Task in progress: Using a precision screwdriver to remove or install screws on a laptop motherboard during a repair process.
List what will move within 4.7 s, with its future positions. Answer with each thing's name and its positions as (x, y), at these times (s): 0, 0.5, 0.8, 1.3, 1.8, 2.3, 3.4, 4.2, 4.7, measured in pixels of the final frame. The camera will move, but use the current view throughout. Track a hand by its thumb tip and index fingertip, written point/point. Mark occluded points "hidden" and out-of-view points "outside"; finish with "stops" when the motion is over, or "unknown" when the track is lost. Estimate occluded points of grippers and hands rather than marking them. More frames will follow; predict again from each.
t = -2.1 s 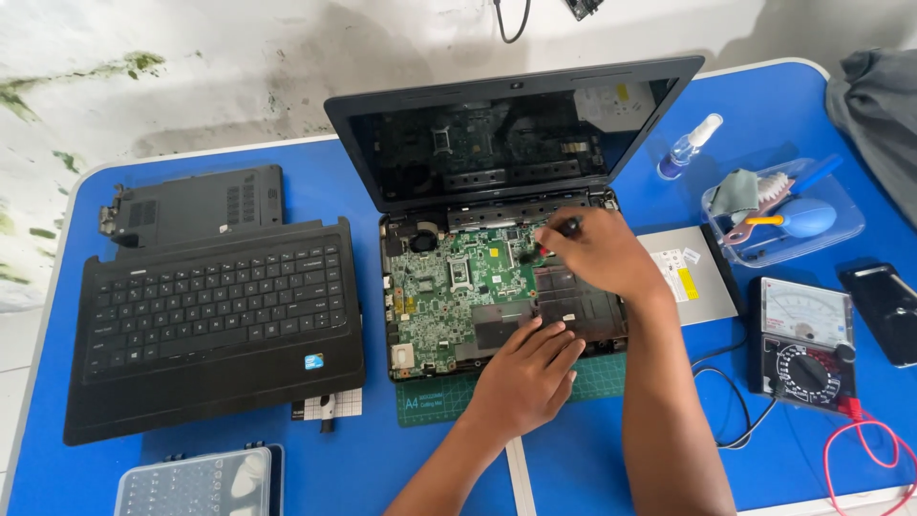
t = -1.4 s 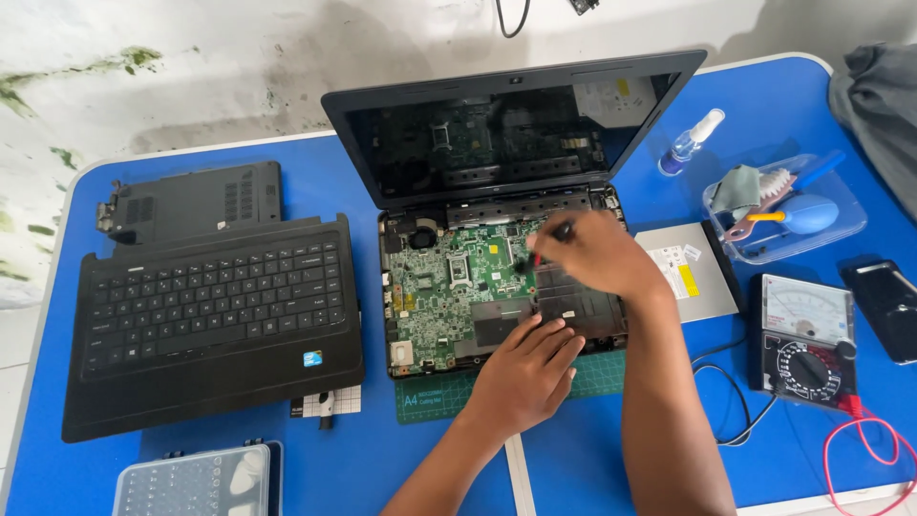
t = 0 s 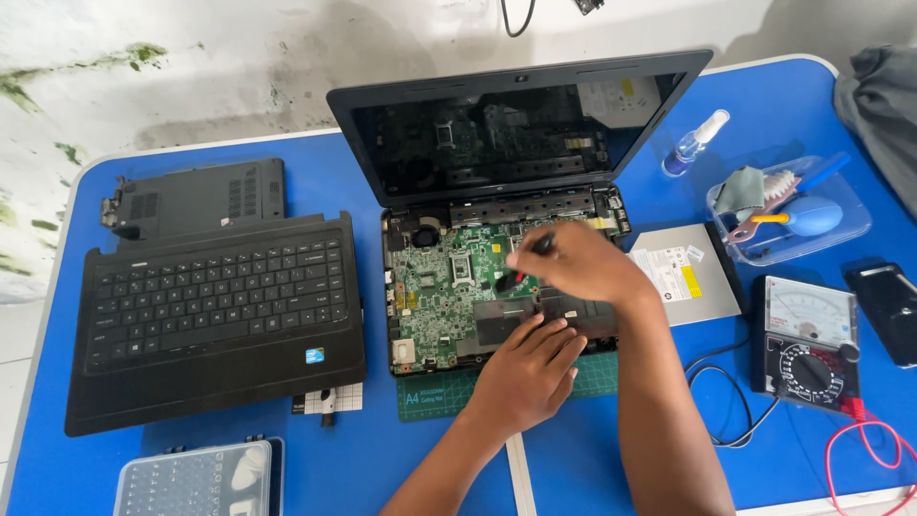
small black cleaning brush with red band: (523, 265) (510, 263) (515, 251) (516, 238) (518, 251) (510, 282) (499, 281) (480, 284) (476, 286)
right hand: (508, 257)/(515, 274) (493, 258)/(501, 273) (501, 249)/(508, 258) (503, 241)/(509, 244) (504, 254)/(508, 258) (497, 275)/(505, 289) (485, 271)/(499, 287) (466, 279)/(477, 295) (454, 281)/(472, 291)

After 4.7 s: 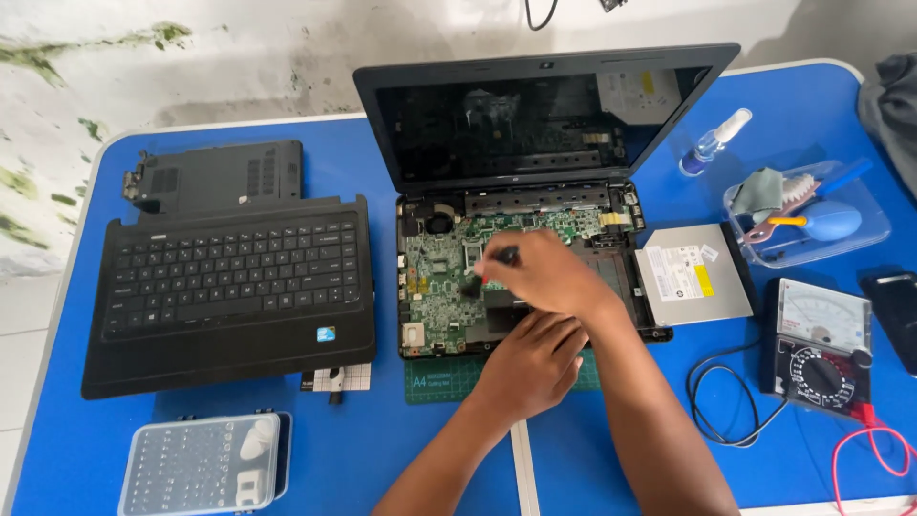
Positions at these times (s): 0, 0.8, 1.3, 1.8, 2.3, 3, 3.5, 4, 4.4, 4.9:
small black cleaning brush with red band: (490, 271) (482, 294) (494, 259) (498, 253) (475, 272) (466, 322) (451, 304) (429, 303) (438, 280) (439, 273)
left hand: (578, 355)/(591, 326) (576, 356)/(585, 328) (580, 357)/(589, 329) (580, 357)/(589, 331) (577, 353)/(584, 331) (572, 351)/(555, 361) (566, 341)/(550, 375) (582, 372)/(589, 340) (576, 365)/(587, 332) (574, 365)/(587, 326)
right hand: (469, 264)/(486, 276) (460, 288)/(471, 295) (482, 258)/(487, 261) (491, 249)/(493, 253) (460, 276)/(462, 277) (453, 320)/(442, 327) (441, 301)/(440, 314) (410, 306)/(403, 309) (426, 282)/(424, 278) (431, 270)/(427, 265)

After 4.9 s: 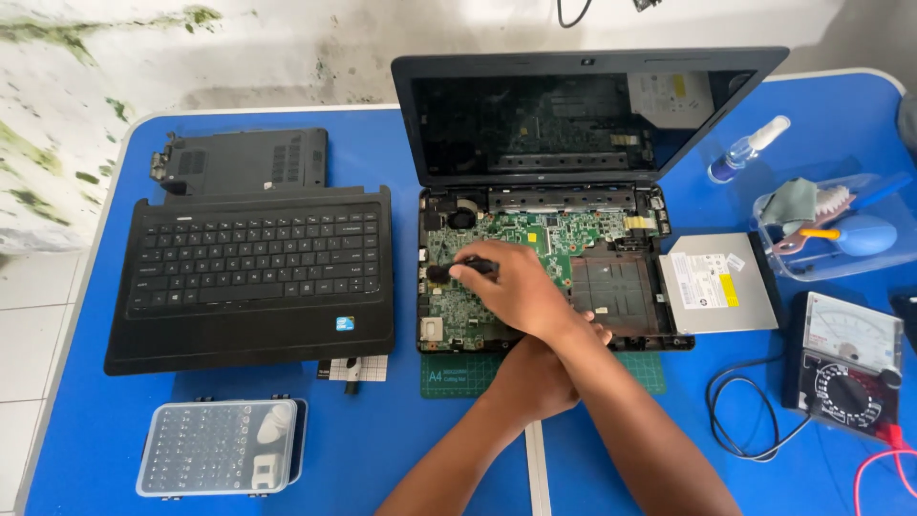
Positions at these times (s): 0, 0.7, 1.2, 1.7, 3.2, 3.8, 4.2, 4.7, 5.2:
small black cleaning brush with red band: (463, 269) (463, 290) (462, 272) (461, 260) (472, 311) (475, 292) (477, 266) (483, 262) (495, 256)
left hand: (592, 370)/(607, 331) (593, 366)/(607, 327) (591, 370)/(606, 335) (592, 369)/(605, 332) (591, 363)/(598, 349) stops
right hand: (455, 266)/(451, 261) (453, 279)/(453, 295) (457, 268)/(449, 272) (459, 267)/(447, 252) (465, 304)/(460, 316) (474, 286)/(461, 285) (471, 269)/(459, 265) (483, 263)/(469, 253) (498, 249)/(488, 255)

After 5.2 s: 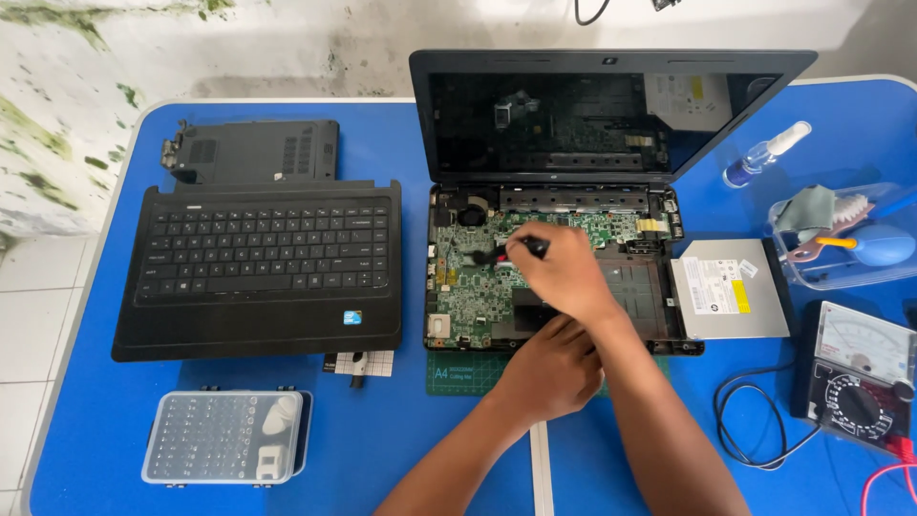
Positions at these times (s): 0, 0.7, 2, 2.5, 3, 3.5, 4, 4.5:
small black cleaning brush with red band: (509, 252) (506, 282) (499, 268) (505, 252) (488, 261) (495, 259) (485, 288) (489, 241)
left hand: (606, 365)/(606, 350) (611, 359)/(609, 343) (613, 353)/(592, 367) (612, 356)/(613, 343) (613, 353)/(587, 372) (616, 358)/(613, 345) (610, 358)/(605, 351) (607, 370)/(608, 356)
right hand: (512, 245)/(501, 251) (511, 260)/(512, 283) (496, 270)/(485, 261) (510, 260)/(495, 248) (491, 276)/(480, 255) (505, 271)/(488, 254) (494, 293)/(473, 282) (491, 256)/(484, 225)

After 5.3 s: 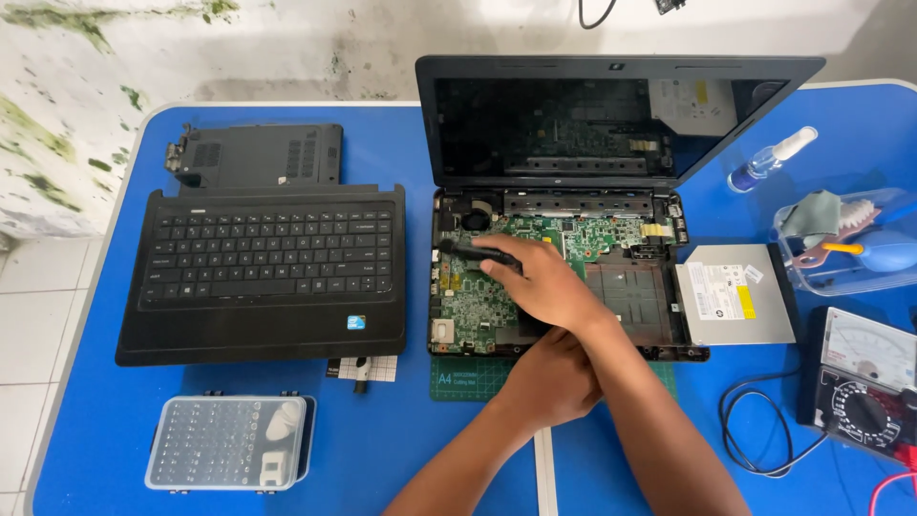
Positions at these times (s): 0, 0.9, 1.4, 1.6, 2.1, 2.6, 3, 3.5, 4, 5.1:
small black cleaning brush with red band: (479, 254) (497, 216) (482, 229) (487, 220) (488, 216) (497, 214) (479, 221) (490, 210) (472, 233) (476, 238)
left hand: (607, 374)/(606, 360) (614, 379)/(619, 340) (614, 379)/(618, 342) stops
right hand: (484, 264)/(471, 238) (497, 231)/(491, 202) (493, 244)/(478, 219) (496, 238)/(489, 208) (497, 237)/(488, 203) (503, 236)/(496, 201) (486, 243)/(473, 206) (495, 229)/(490, 194) (481, 249)/(467, 218) (487, 251)/(468, 226)

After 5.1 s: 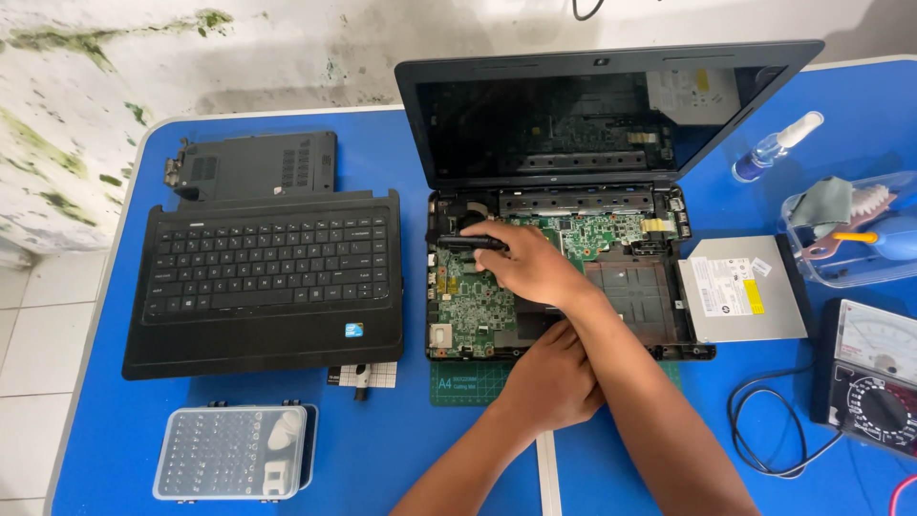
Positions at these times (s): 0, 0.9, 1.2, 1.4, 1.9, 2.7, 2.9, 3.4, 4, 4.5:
small black cleaning brush with red band: (468, 242) (472, 243) (473, 248) (475, 234) (472, 245) (476, 231) (476, 237) (480, 253) (473, 258) (468, 265)
right hand: (479, 254)/(460, 230) (478, 252)/(463, 238) (479, 252)/(469, 245) (483, 243)/(471, 226) (480, 250)/(468, 242) (484, 240)/(474, 227) (482, 240)/(474, 231) (485, 244)/(480, 249) (478, 246)/(477, 257) (464, 265)/(465, 264)

